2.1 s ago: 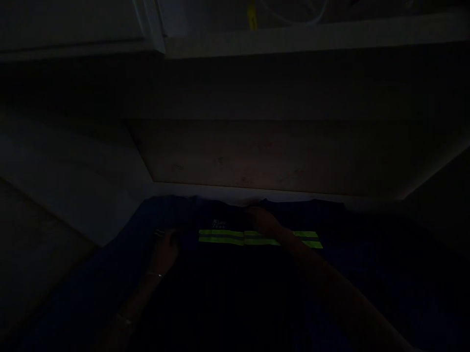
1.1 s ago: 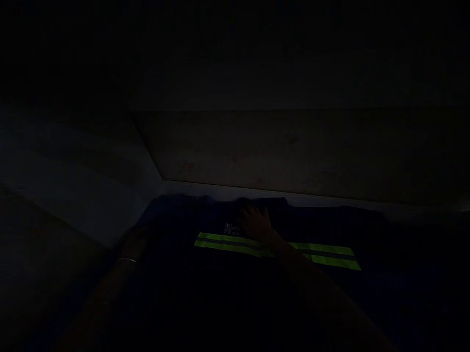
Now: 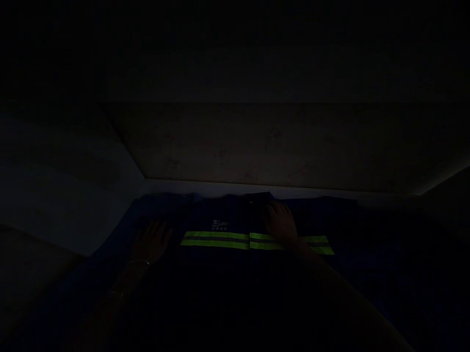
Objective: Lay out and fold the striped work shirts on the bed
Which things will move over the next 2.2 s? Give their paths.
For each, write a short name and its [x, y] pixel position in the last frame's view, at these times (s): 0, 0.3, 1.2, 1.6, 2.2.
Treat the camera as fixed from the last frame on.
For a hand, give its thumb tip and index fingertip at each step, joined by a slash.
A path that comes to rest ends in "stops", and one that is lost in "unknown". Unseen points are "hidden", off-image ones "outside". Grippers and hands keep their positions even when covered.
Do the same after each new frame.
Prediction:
navy work shirt with wide yellow stripes: [239, 288] [240, 290] [249, 302] [251, 313] [256, 330]
left hand: [166, 235]/[167, 225] [164, 238]/[169, 229] [144, 241]/[138, 237] unknown
right hand: [265, 214]/[264, 207] [261, 217]/[261, 205] [330, 238]/[326, 234] [422, 290]/[411, 280] [388, 254]/[382, 253]

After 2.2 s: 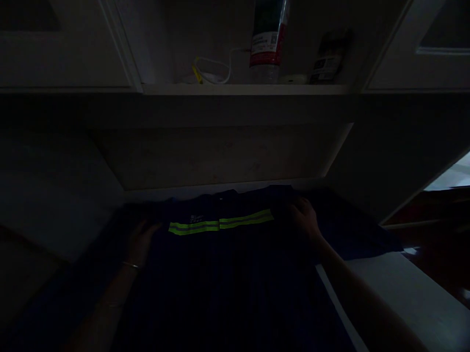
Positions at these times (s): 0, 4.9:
navy work shirt with wide yellow stripes: [224, 274] [243, 254]
right hand: [289, 205]/[290, 207] [284, 228]/[284, 231]

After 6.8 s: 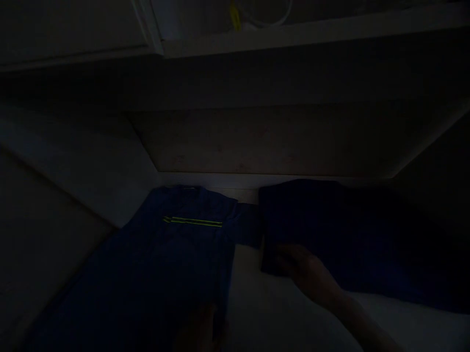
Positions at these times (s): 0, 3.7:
blue work shirt with thin yellow stripes: [162, 274] [245, 287]
left hand: [219, 324]/[213, 306] [184, 221]/[180, 213]
right hand: [282, 256]/[276, 249] [341, 198]/[350, 197]

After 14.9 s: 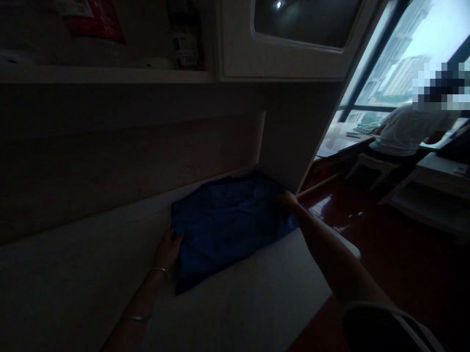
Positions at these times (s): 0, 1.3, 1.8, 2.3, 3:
blue work shirt with thin yellow stripes: [228, 225] [234, 225] [232, 224] [228, 225] [245, 261]
left hand: [184, 233]/[182, 232] [185, 229]/[181, 227] [185, 221]/[187, 224] [173, 240]/[177, 238] [198, 243]/[189, 243]

